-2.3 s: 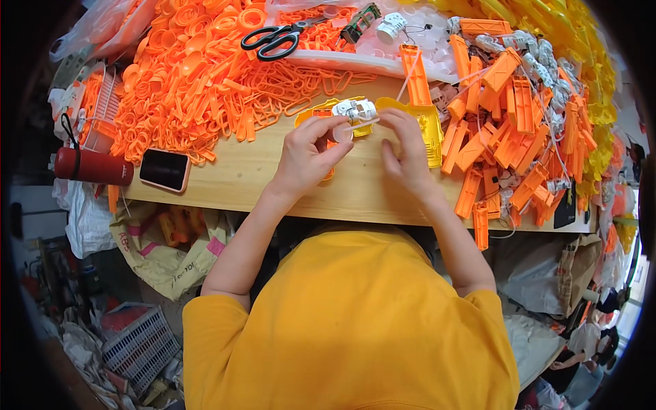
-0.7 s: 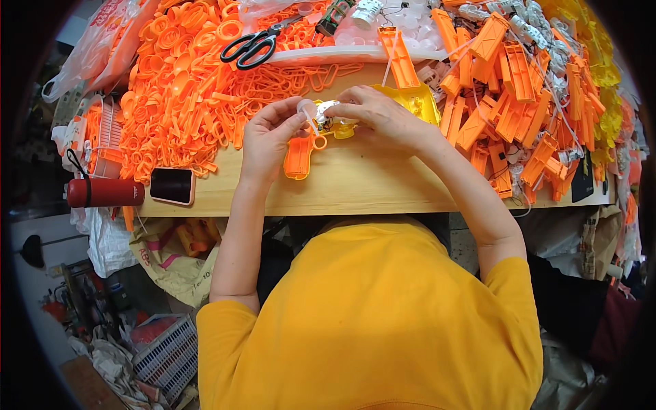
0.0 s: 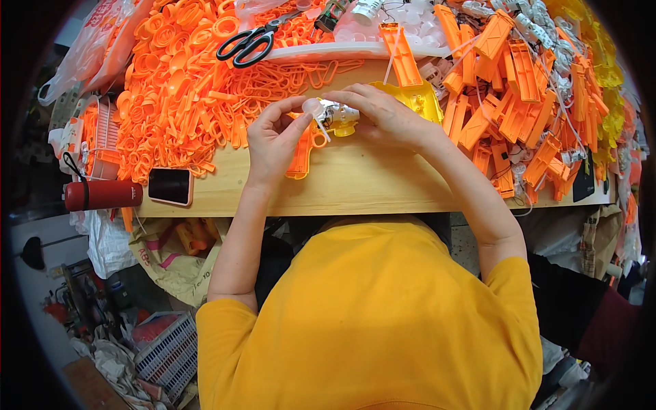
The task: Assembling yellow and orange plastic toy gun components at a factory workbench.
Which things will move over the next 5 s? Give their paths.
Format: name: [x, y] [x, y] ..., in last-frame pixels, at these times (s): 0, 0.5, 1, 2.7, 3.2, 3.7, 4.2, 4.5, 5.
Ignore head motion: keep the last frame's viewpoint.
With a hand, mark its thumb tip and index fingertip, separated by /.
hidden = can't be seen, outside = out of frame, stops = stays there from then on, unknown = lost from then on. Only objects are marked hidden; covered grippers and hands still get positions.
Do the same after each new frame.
translucent white bottle cap: [312, 107] [314, 107] [339, 123] [340, 137] stops
left hand: [309, 114]/[304, 99] [310, 116]/[305, 101] [330, 129]/[329, 116] [324, 122]/[316, 118] [321, 117]/[317, 119] [320, 117]/[315, 118] [325, 118]/[319, 122] stops
right hand: [362, 123]/[329, 98] [358, 125]/[335, 102] [356, 124]/[339, 104] [360, 130]/[339, 107] stops

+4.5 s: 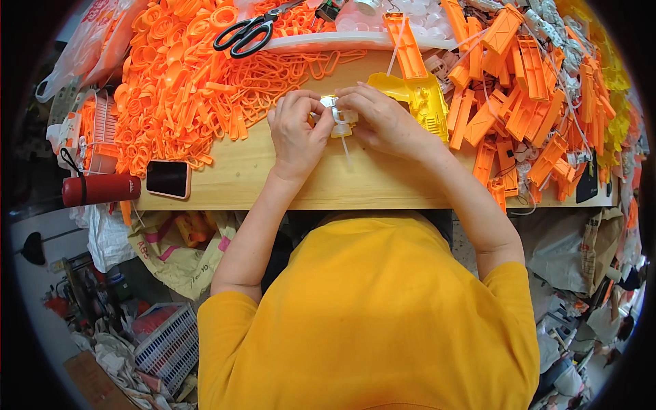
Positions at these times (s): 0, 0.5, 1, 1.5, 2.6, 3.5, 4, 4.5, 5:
yellow toy gun half with fitted white motor and orange grip: [328, 113] [327, 111] [328, 111] [322, 107] [311, 108] [306, 117] [308, 117] [307, 114] [293, 135]
left hand: [327, 111]/[322, 114] [328, 111]/[324, 111] [325, 108]/[319, 110] [327, 108]/[319, 111] [314, 128]/[327, 110] [308, 137]/[320, 120] [317, 142]/[327, 125] [324, 142]/[327, 130] [318, 143]/[325, 126]

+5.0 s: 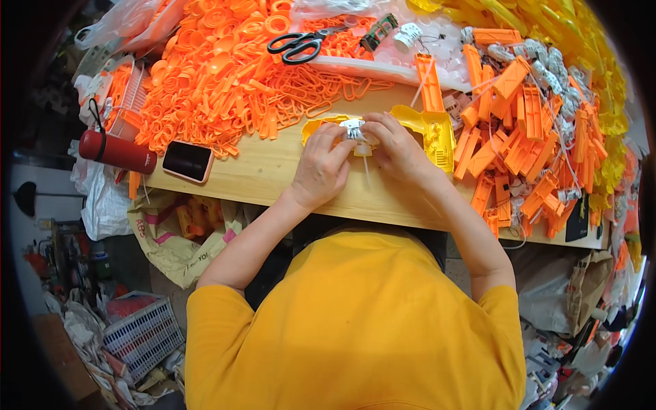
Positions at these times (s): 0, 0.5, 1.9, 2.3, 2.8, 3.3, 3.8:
yellow toy gun half with fitted white motor and orange grip: [346, 131] [265, 133] [258, 136] stops
translucent white bottle cap: [362, 150] [281, 147] hidden hidden hidden hidden hidden
empty yellow toy gun shell half: [432, 129] [432, 129] [392, 138] [391, 131] [405, 135] stops
orange battery holder with wires: [428, 83] [428, 83] [411, 79] [411, 66] [387, 98] [351, 143] [370, 141]
white motor pump unit with clear tube: [407, 37] [407, 37] [407, 37] [417, 55] [434, 90] [427, 159] [439, 175]
left hand: [342, 156]/[352, 142] [261, 156]/[268, 144] [417, 67]/[425, 72] [429, 52]/[428, 46] [434, 52]/[431, 92] [397, 134]/[395, 138] [388, 158]/[383, 153]
right hand: [380, 152]/[363, 128] [287, 141]/[284, 132] [383, 191]/[382, 166] [372, 193]/[375, 160] [414, 158]/[448, 125] [403, 160]/[416, 144] [442, 159]/[441, 156]

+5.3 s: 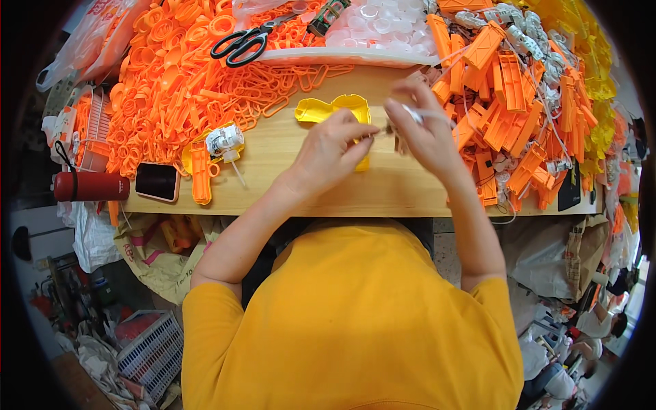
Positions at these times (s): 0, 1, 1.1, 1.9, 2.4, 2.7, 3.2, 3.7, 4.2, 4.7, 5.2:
empty yellow toy gun shell half: [344, 113] [344, 113] [344, 113] [344, 113] [344, 113] [344, 113] [369, 139] [368, 136] [386, 133] [362, 172] [358, 173]
orange battery holder with wires: hidden [293, 164] [295, 166] hidden hidden hidden [320, 186] [374, 198] [363, 173] [274, 139] [274, 139]
white motor pump unit with clear tube: [408, 121] [375, 115] [377, 119] [369, 118] [379, 115] [364, 120] [331, 101] [341, 108] [340, 93] [378, 98] [369, 111]
left hand: [366, 140]/[371, 133] [340, 131]/[337, 124] [341, 130]/[339, 124] [344, 142]/[344, 134] [351, 144]/[365, 104] [358, 136]/[354, 112] [344, 113]/[330, 100] [354, 119]/[342, 106] [356, 101]/[339, 86] [367, 107]/[363, 88] [363, 126]/[360, 95]
right hand: [389, 104]/[390, 98] [359, 127]/[363, 111] [365, 132]/[367, 109] [368, 131]/[368, 109] [370, 123]/[381, 92] [368, 150]/[396, 102] [387, 137]/[400, 113] [351, 158]/[372, 110] [381, 141]/[388, 110] [363, 144]/[357, 115] [353, 149]/[367, 111]

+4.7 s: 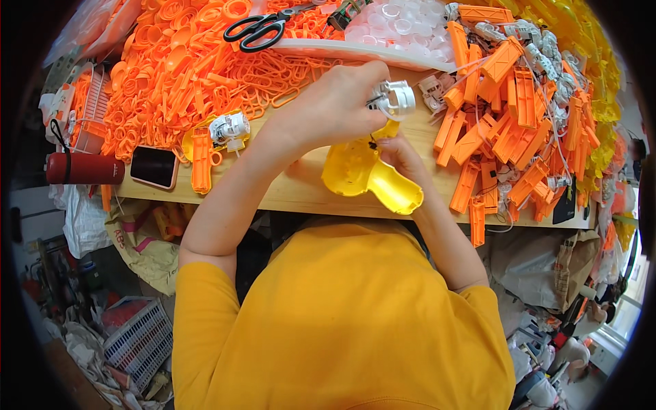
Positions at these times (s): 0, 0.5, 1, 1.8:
empty yellow toy gun shell half: [369, 172] [364, 172] [372, 151] [372, 147]
white motor pump unit with clear tube: [393, 99] [382, 111] [365, 113] [361, 117]
left hand: [382, 107]/[379, 87] [375, 126]/[374, 94] [363, 133]/[358, 101] [361, 137]/[360, 106]
right hand: [374, 144]/[368, 114] [362, 148]/[377, 110] [363, 144]/[392, 101] [355, 147]/[375, 105]

